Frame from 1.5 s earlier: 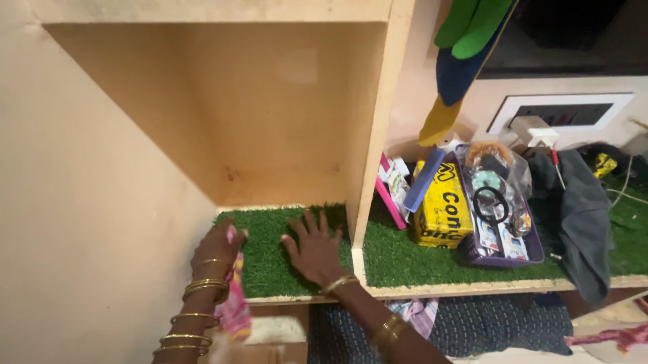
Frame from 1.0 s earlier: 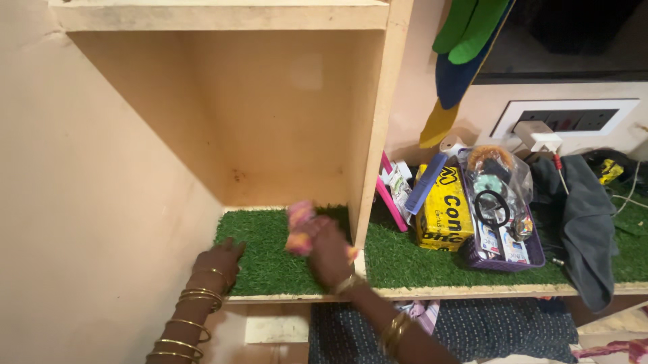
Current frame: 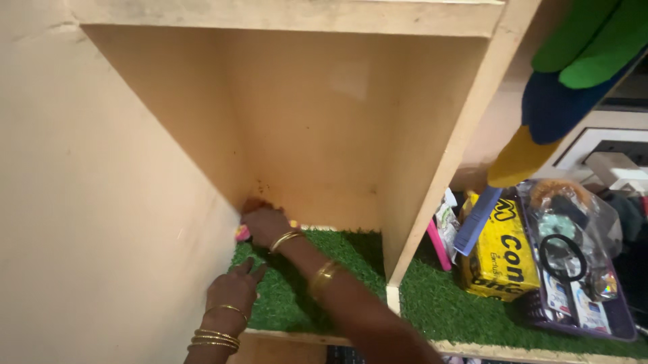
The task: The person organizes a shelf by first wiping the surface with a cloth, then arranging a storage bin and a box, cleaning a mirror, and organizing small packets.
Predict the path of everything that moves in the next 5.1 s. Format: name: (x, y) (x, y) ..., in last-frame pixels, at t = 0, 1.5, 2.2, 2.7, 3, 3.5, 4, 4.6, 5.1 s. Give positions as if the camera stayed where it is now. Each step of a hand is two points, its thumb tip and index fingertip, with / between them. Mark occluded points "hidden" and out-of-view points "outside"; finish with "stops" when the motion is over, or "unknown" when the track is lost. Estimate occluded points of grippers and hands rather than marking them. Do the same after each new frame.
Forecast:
pink and yellow cloth: (253, 214) outside (290, 277) outside (305, 265) outside (264, 250) (266, 331) outside
left hand: (252, 296)/(262, 267) (253, 290)/(267, 273) (248, 285)/(261, 268) (255, 290)/(261, 272) (253, 294)/(265, 267) (255, 290)/(263, 264) (256, 291)/(262, 263) (244, 281)/(254, 259) (243, 280)/(256, 257)
right hand: (250, 233)/(240, 223) outside (301, 304)/(283, 301) (280, 352)/(271, 351) (308, 277)/(301, 282) outside/(289, 362) (278, 267)/(263, 259) (291, 340)/(276, 349) (333, 357)/outside

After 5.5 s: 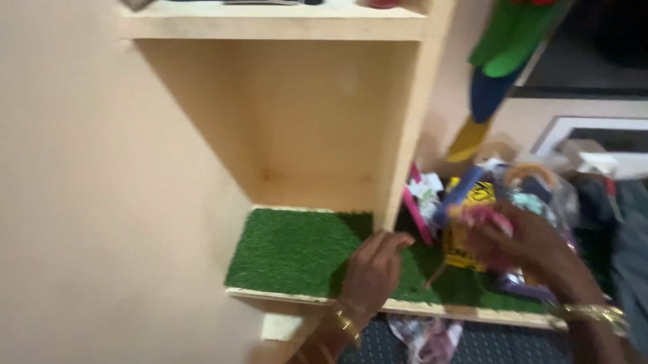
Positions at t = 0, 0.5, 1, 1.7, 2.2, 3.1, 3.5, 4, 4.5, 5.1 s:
pink and yellow cloth: (481, 227) (482, 195) (497, 195) (495, 201) (495, 199) (501, 197) (496, 191) (616, 211) (577, 271) (596, 268)
blue comb: (458, 196) (458, 191) (459, 190) (460, 191) (457, 186) (462, 259) (469, 276) (452, 289) stops
purple plastic basket of small items: (532, 217) (532, 217) (532, 217) (532, 217) (532, 217) (532, 217) (532, 217) (532, 217) (531, 239) (547, 236)
left hand: (392, 244)/(402, 239) (457, 214)/(442, 219) (458, 215)/(436, 216) (463, 217)/(433, 221) (453, 212)/(442, 217) (399, 272)/(426, 255) (422, 284)/(425, 255) (451, 246)/(455, 224) (491, 247)/(496, 223) (501, 258)/(504, 226)
right hand: (471, 226)/(472, 213) (472, 206)/(489, 186) (483, 201)/(501, 189) (486, 205)/(505, 192) (489, 205)/(507, 192) (495, 209)/(497, 184) (482, 199)/(494, 180) (601, 219)/(612, 213) (573, 254)/(575, 267) (589, 247)/(608, 262)

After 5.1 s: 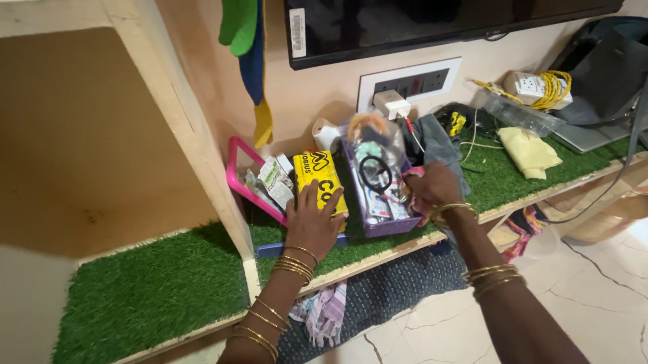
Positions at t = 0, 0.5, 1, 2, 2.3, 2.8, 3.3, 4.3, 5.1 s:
pink and yellow cloth: (416, 192) (432, 203) outside (51, 315) (128, 220) (182, 273) (203, 258) (187, 235) (211, 228)
purple plastic basket of small items: (380, 180) (375, 256) outside outside outside (129, 344) (142, 353) (142, 323) (141, 292)
left hand: (346, 216)/(339, 187) (308, 225)/(279, 211) outside/(118, 351) outside (49, 359)/(101, 332) (85, 316)/(115, 299) (116, 320)/(151, 306) (97, 318)/(89, 273) (33, 336)/outside
right hand: (407, 178)/(422, 184) (415, 217)/(427, 216) outside/(203, 334) (54, 360)/(53, 353) (132, 240)/(136, 250) (171, 286)/(184, 277) (162, 259)/(175, 253) (161, 254)/(173, 240) (185, 227)/(203, 227)

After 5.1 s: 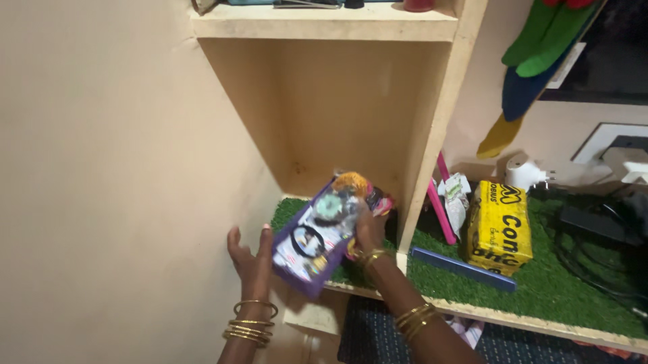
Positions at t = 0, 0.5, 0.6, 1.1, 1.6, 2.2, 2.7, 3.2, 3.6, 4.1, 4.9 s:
pink and yellow cloth: (377, 212) (364, 243) (366, 240) (363, 186) (383, 198) (378, 253) (362, 246) (377, 212) (363, 221) (350, 170) (338, 207)
purple plastic basket of small items: (324, 233) (315, 235) (318, 232) (310, 197) (304, 222) (314, 216) (312, 217) (305, 204) (307, 218) (308, 231) (299, 233)
left hand: (270, 225)/(233, 227) (272, 240)/(284, 238) (274, 243)/(288, 242) (270, 209)/(281, 206) (250, 231)/(267, 233) (264, 224)/(254, 232) (289, 218)/(276, 217) (276, 206)/(294, 199) (274, 211)/(296, 201) (286, 219)/(304, 221) (280, 220)/(293, 214)
right hand: (361, 202)/(369, 209) (366, 213)/(370, 214) (374, 210)/(365, 220) (347, 197)/(369, 184) (389, 187)/(375, 203) (372, 233)/(364, 228) (369, 231)/(360, 222) (372, 222)/(368, 216) (369, 199)/(358, 206) (349, 165)/(334, 175) (336, 207)/(320, 202)

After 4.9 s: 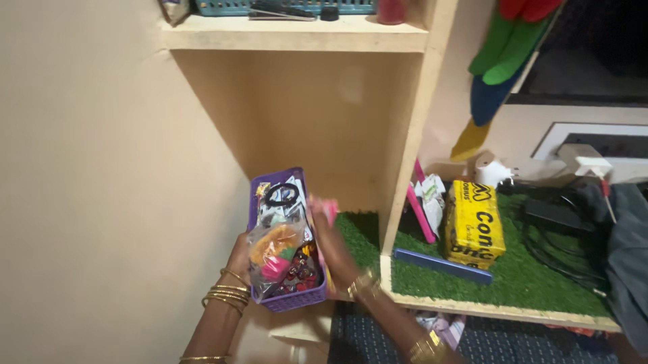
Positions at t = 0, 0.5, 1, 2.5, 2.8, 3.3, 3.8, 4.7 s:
pink and yellow cloth: (324, 212) (318, 188) (326, 181) (329, 187) (313, 180) (327, 204) (317, 290) (315, 298)
purple plastic basket of small items: (286, 241) (289, 240) (292, 243) (289, 238) (288, 257) (276, 248) (274, 227) (275, 227)
left hand: (266, 229)/(278, 222) (270, 226)/(286, 227) (272, 231)/(289, 232) (269, 226)/(289, 232) (272, 250)/(282, 250) (254, 233)/(268, 239) (242, 209)/(259, 208) (233, 205)/(247, 205)
right hand: (322, 213)/(306, 208) (317, 190)/(302, 190) (323, 176)/(313, 188) (327, 182)/(308, 185) (310, 137)/(297, 144) (327, 176)/(307, 183) (314, 242)/(296, 249) (302, 270)/(277, 269)

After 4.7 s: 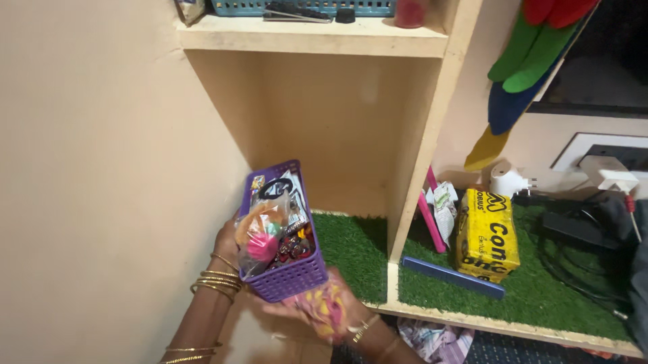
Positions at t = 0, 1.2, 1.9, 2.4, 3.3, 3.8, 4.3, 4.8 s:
pink and yellow cloth: (319, 306) (320, 278) (327, 255) (330, 237) (320, 207) (327, 257) (331, 269) (340, 210)
purple plastic basket of small items: (280, 233) (293, 250) (296, 245) (297, 244) (296, 246) (297, 245) (295, 239) (300, 243)
left hand: (239, 209)/(253, 209) (296, 240)/(276, 222) (297, 240)/(275, 210) (294, 241)/(275, 214) (293, 243)/(273, 215) (294, 239)/(276, 212) (295, 238)/(275, 212) (289, 225)/(273, 216)
right hand: (306, 278)/(282, 275) (321, 271)/(322, 249) (323, 241)/(322, 232) (323, 230)/(313, 228) (310, 199)/(311, 202) (321, 240)/(322, 227) (328, 244)/(318, 239) (333, 199)/(335, 184)

